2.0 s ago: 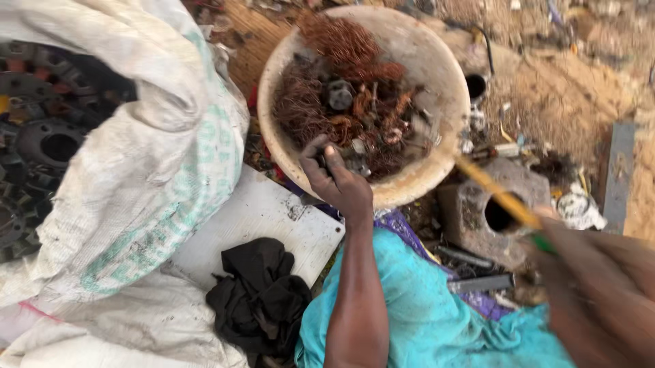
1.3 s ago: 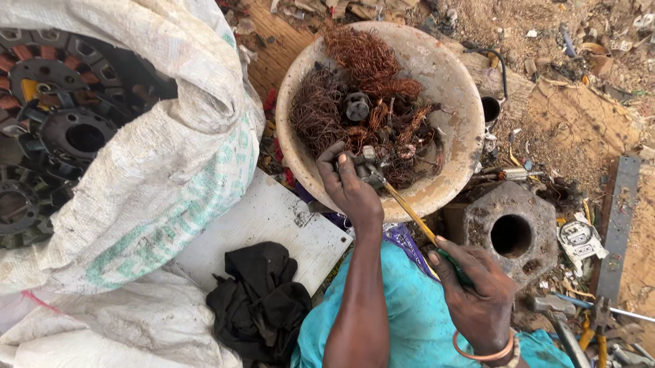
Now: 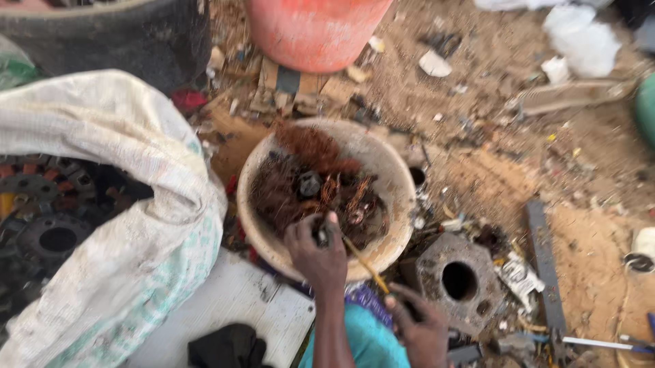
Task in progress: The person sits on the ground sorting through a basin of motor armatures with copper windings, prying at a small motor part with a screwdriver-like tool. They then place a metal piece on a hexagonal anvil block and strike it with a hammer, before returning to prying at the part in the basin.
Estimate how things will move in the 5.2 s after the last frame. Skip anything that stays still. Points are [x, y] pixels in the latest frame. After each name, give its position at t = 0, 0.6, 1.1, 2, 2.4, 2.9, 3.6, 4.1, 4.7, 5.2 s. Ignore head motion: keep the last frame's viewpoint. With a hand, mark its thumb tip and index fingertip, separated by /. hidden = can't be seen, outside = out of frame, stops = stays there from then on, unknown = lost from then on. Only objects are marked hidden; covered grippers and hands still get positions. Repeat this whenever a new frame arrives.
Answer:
screwdriver with yellow shaft and green handle: [379, 281] [398, 290] [402, 299] [404, 297] [412, 294] [411, 292] [423, 260] [420, 260] [387, 285] [392, 234]
left hand: [331, 218]/[320, 221] [297, 225]/[310, 223] [296, 226]/[310, 226] [302, 223]/[314, 222] [304, 223]/[315, 223] [304, 221]/[316, 222] [320, 220]/[327, 241] [308, 221]/[321, 239] [304, 224]/[320, 237] [320, 220]/[330, 239]
right hand: [390, 304]/[393, 290] [411, 314]/[417, 294] [417, 324]/[423, 311] [414, 320]/[420, 304] [427, 321]/[433, 306] [425, 315]/[431, 299] [447, 274]/[438, 264] [443, 264]/[433, 261] [401, 302]/[396, 291] [418, 246]/[407, 231]

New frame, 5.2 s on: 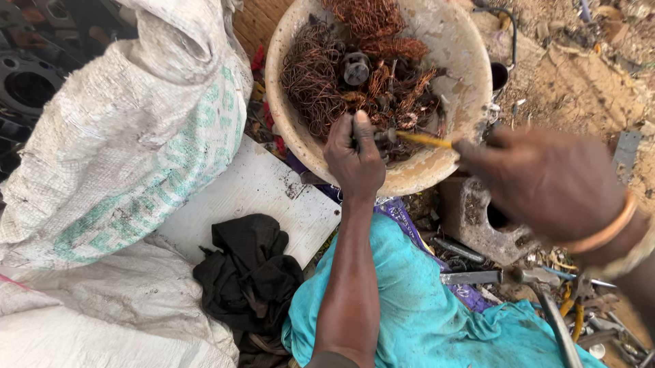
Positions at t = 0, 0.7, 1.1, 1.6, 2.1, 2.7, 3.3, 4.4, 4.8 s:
screwdriver with yellow shaft and green handle: [446, 144] [420, 169] [450, 182] [459, 213] [451, 203] [455, 197] [417, 200] [412, 171] [440, 198]
small dark metal motor armature: [372, 137] [370, 143] [367, 143] [366, 145] [369, 146] [364, 145] [361, 144] [360, 145] [356, 144]
left hand: [360, 115]/[367, 140] [336, 124]/[357, 138] [355, 118]/[365, 142] [331, 117]/[353, 137] [333, 118]/[354, 131] [336, 127]/[355, 140] [328, 128]/[349, 141] [343, 124]/[353, 147] [330, 125]/[347, 143]
right hand: [477, 164]/[466, 144] [428, 190]/[433, 171] [455, 212]/[464, 190] [469, 244]/[479, 222] [464, 235]/[472, 214] [476, 223]/[473, 204] [427, 225]/[426, 205] [414, 196]/[419, 174] [445, 220]/[453, 197]

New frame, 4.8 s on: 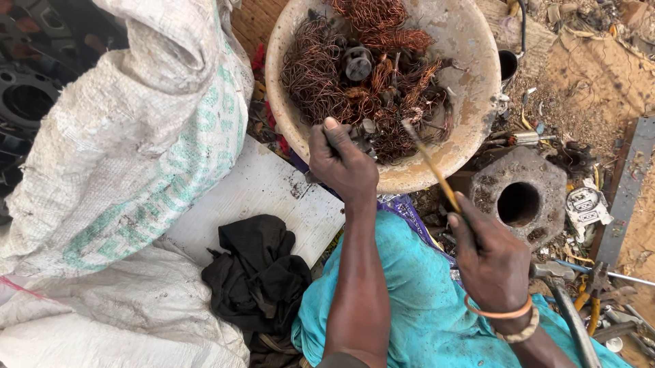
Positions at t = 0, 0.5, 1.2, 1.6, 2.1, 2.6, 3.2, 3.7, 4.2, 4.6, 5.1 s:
screwdriver with yellow shaft and green handle: [448, 193] [423, 110] [430, 133] [476, 86] [483, 109] [471, 103] [430, 113] [451, 132] [468, 86] [472, 110] [481, 96]
small dark metal motor armature: [359, 140] [384, 153] [372, 149] [389, 151] [373, 147] [368, 147] [385, 154] [380, 148] [392, 148] [377, 149] [376, 147]
left hand: [332, 122]/[351, 140] [359, 120]/[374, 130] [339, 118]/[356, 129] [363, 119]/[377, 124] [337, 123]/[358, 130] [334, 123]/[355, 136] [358, 119]/[374, 130] [348, 118]/[368, 129] [365, 119]/[381, 136] [345, 123]/[364, 133] [341, 118]/[361, 131]
right hand: [454, 216]/[462, 192] [419, 145]/[412, 129] [413, 160]/[417, 156] [443, 109]/[460, 104] [446, 126]/[468, 125] [452, 116]/[463, 122] [420, 147]/[416, 127] [422, 154]/[432, 144] [434, 114]/[440, 104] [445, 128]/[449, 117] [448, 111]/[460, 106]

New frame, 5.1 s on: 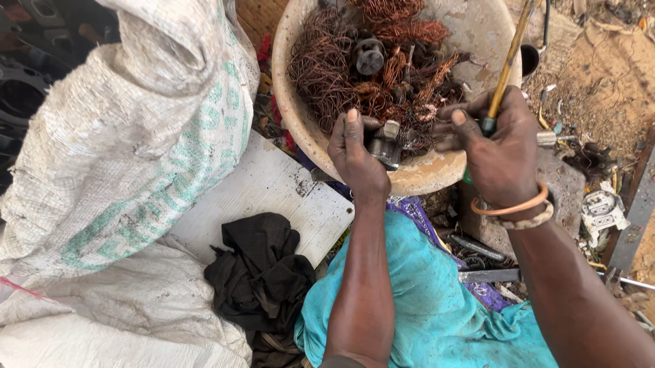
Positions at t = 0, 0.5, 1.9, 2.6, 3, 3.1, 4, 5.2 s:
screwdriver with yellow shaft and green handle: [498, 94] [443, 121] [468, 191] [543, 250] [517, 101] [510, 117] [548, 164] [479, 167]
small dark metal motor armature: [385, 145] [388, 147] [383, 144] [389, 142] [384, 147] [382, 149] [408, 153] [399, 141]
left hand: [349, 114]/[369, 127] [354, 116]/[373, 127] [349, 118]/[371, 127] [363, 120]/[378, 133] [346, 118]/[367, 130] [346, 117]/[367, 131] [383, 120]/[395, 136] [374, 120]/[387, 141]
right hand: [462, 110]/[475, 105] [434, 139]/[434, 128] [450, 206]/[446, 200] [506, 244]/[498, 241] [494, 99]/[491, 89] [485, 132]/[486, 118] [584, 194]/[554, 168] [500, 198]/[481, 165]

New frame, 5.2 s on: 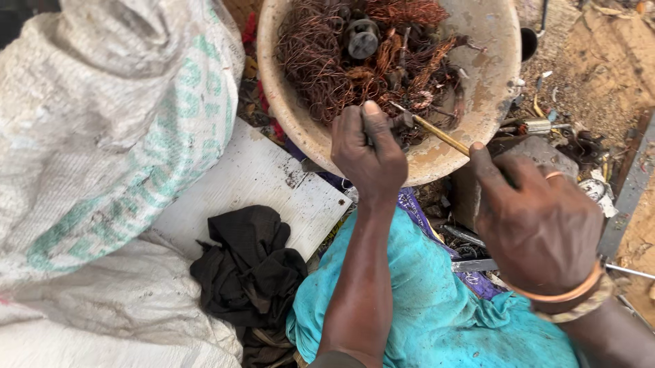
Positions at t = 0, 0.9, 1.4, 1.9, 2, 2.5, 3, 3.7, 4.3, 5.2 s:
screwdriver with yellow shaft and green handle: [476, 156] [418, 189] [438, 220] [491, 198] [519, 172] [540, 142] [531, 142] [507, 158] [488, 127] [497, 167]
small dark metal motor armature: [394, 130] [381, 134] [373, 131] [384, 138] [391, 142] [411, 152] [411, 156] [399, 132] [402, 146] [387, 131]
left hand: [368, 108]/[381, 130] [352, 119]/[366, 131] [332, 109]/[355, 122] [354, 112]/[369, 127] [363, 113]/[378, 121] [394, 119]/[407, 129] [396, 119]/[410, 131] [363, 113]/[384, 127] [372, 116]/[392, 122] [344, 106]/[373, 117]
right hand: [497, 188]/[478, 155] [421, 211]/[410, 193] [447, 234]/[432, 211] [499, 224]/[492, 192] [546, 211]/[522, 169] [558, 169]/[536, 149] [551, 166]/[543, 150] [527, 197]/[500, 146] [519, 151]/[487, 115] [495, 171]/[488, 158]

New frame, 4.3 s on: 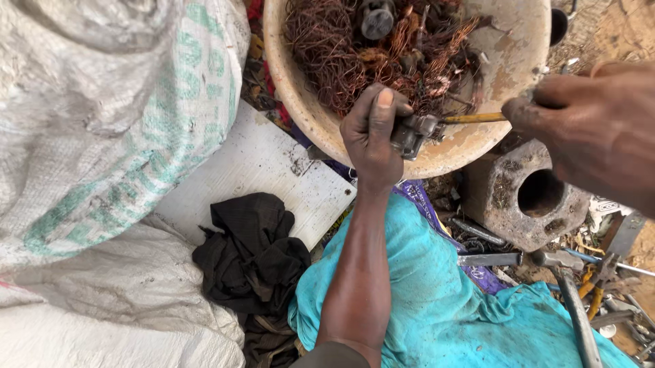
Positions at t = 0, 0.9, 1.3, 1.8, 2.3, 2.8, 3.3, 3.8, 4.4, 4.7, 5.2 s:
screwdriver with yellow shaft and green handle: [507, 117] [514, 160] [521, 162] [526, 145] [500, 164] [496, 157] [523, 135] [499, 168] [556, 109] [567, 121] [560, 136]
small dark metal motor armature: [414, 134] [399, 118] [402, 120] [405, 123] [417, 124] [426, 125] [431, 123] [412, 120] [407, 123] [404, 117] [400, 114]
left hand: [384, 101]/[405, 108] [354, 89]/[385, 102] [351, 87]/[381, 100] [357, 85]/[385, 99] [377, 88]/[402, 104] [393, 90]/[412, 112] [395, 94]/[414, 108] [376, 99]/[396, 105] [366, 91]/[391, 101] [352, 88]/[381, 101] [357, 86]/[380, 94]
right hand: [539, 143]/[507, 104] [512, 164]/[505, 149] [530, 174]/[523, 146] [529, 153]/[518, 134] [489, 168]/[490, 153] [447, 139]/[466, 152] [475, 104]/[479, 132] [470, 133]/[463, 166] [500, 96]/[509, 84] [515, 96]/[497, 67] [507, 101]/[493, 67]

